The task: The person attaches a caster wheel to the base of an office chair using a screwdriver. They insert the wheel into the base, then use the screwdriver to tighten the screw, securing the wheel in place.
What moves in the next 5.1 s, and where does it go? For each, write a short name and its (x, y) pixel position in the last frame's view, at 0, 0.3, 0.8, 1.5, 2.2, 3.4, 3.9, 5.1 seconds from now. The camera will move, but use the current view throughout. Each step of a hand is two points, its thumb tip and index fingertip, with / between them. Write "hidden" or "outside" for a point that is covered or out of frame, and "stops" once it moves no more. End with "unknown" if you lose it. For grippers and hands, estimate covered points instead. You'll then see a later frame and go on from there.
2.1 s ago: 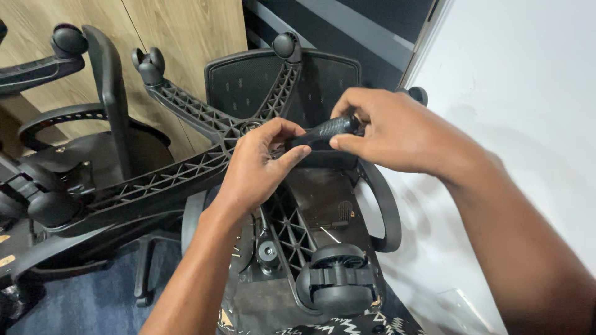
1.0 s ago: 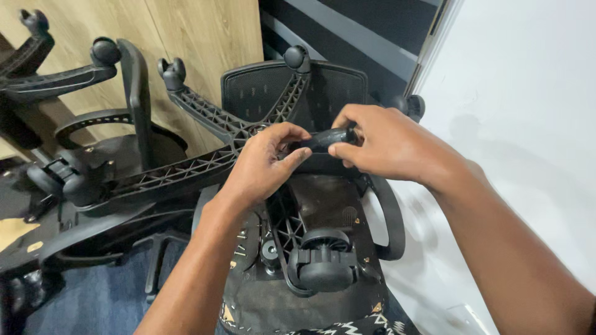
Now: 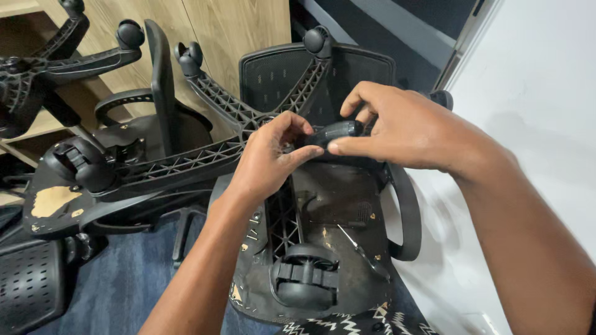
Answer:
black-handled screwdriver: (329, 134) (327, 144) (329, 139) (326, 144) (331, 147) (328, 147) (324, 159) (323, 152)
left hand: (321, 152)/(307, 133) (323, 160)/(312, 131) (320, 163)/(312, 134) (320, 157)/(308, 133) (319, 158)/(305, 135) (319, 159)/(308, 137) (321, 170)/(311, 145) (319, 167)/(308, 136)
right hand: (330, 148)/(347, 113) (341, 127)/(364, 154) (341, 144)/(365, 154) (342, 130)/(359, 164) (344, 134)/(363, 167) (339, 135)/(359, 157) (330, 150)/(349, 182) (337, 140)/(350, 175)

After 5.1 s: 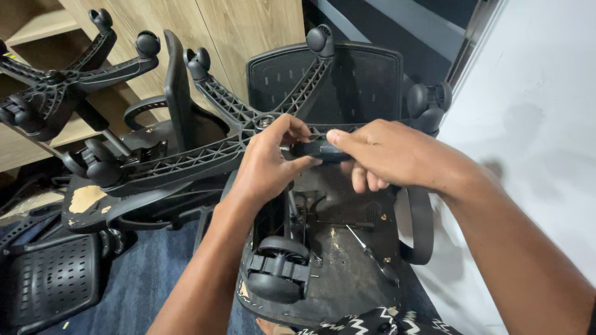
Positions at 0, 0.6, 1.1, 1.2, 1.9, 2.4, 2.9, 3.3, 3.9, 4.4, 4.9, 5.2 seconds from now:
right hand: (332, 138)/(348, 173) (336, 144)/(356, 180) (334, 142)/(353, 176) (330, 141)/(350, 179) (329, 149)/(352, 163) (332, 138)/(354, 178) (337, 133)/(352, 170) (340, 150)/(350, 142) (335, 148)/(353, 150) (333, 154)/(345, 134) (333, 168)/(347, 150) (334, 146)/(350, 175)

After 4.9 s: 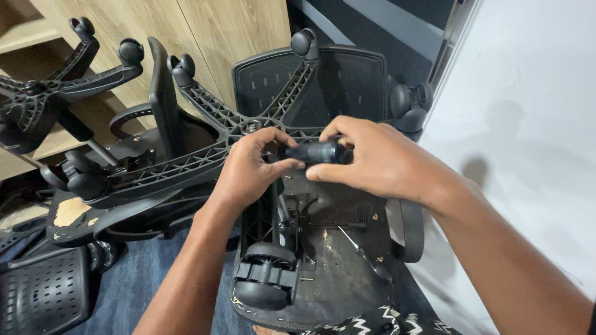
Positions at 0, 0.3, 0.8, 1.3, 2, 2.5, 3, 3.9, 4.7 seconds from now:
right hand: (318, 173)/(332, 153) (319, 149)/(337, 177) (321, 140)/(334, 170) (321, 147)/(344, 173) (323, 145)/(336, 181) (323, 145)/(333, 180) (321, 145)/(335, 172) (312, 163)/(324, 139) (313, 146)/(332, 179)

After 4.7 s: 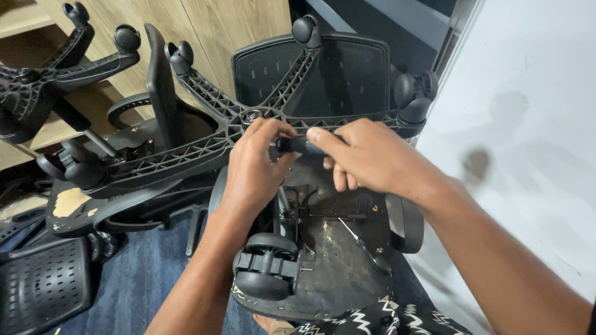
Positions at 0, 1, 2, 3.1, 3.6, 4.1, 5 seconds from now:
black-handled screwdriver: (303, 145) (307, 143) (308, 135) (304, 139) (307, 145) (306, 138) (307, 131)
left hand: (297, 159)/(287, 133) (299, 156)/(287, 130) (291, 150)/(284, 127) (293, 151)/(286, 129) (295, 156)/(282, 131) (297, 156)/(289, 124) (291, 146)/(281, 126)
right hand: (313, 136)/(332, 171) (324, 135)/(339, 151) (312, 148)/(320, 124) (315, 131)/(337, 159) (319, 129)/(333, 169) (319, 131)/(334, 152) (313, 141)/(328, 137)

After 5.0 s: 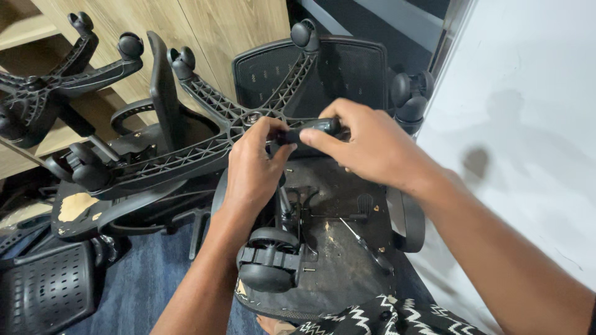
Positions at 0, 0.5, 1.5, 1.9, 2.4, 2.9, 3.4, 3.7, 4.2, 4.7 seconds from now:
black-handled screwdriver: (307, 131) (306, 135) (303, 138) (308, 128) (309, 126) (304, 132) (302, 138) (303, 127) (309, 124) (302, 116)
left hand: (291, 146)/(282, 127) (295, 149)/(283, 127) (296, 155)/(286, 127) (292, 148)/(286, 126) (291, 144)/(287, 122) (292, 150)/(283, 128) (291, 153)/(277, 131) (288, 149)/(284, 124) (295, 144)/(294, 123) (288, 134)/(280, 118)
right hand: (313, 140)/(327, 137) (314, 132)/(330, 140) (309, 128)/(329, 143) (315, 140)/(318, 119) (309, 136)/(318, 108) (303, 136)/(321, 120) (310, 133)/(334, 156) (309, 131)/(323, 135) (315, 136)/(318, 121) (306, 138)/(314, 116)

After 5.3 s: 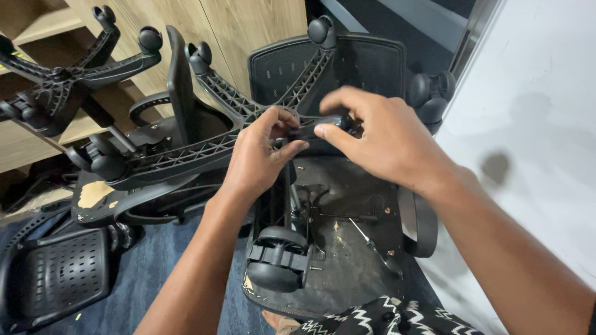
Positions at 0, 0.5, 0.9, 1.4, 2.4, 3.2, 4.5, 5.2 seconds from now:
black-handled screwdriver: (318, 128) (323, 126) (314, 132) (310, 141) (307, 134) (318, 120) (312, 125) (309, 123)
right hand: (320, 131)/(328, 112) (321, 139)/(323, 111) (325, 131)/(346, 147) (314, 128)/(333, 155) (307, 124)/(329, 150) (320, 124)/(326, 101) (316, 122)/(334, 132) (304, 123)/(333, 136)

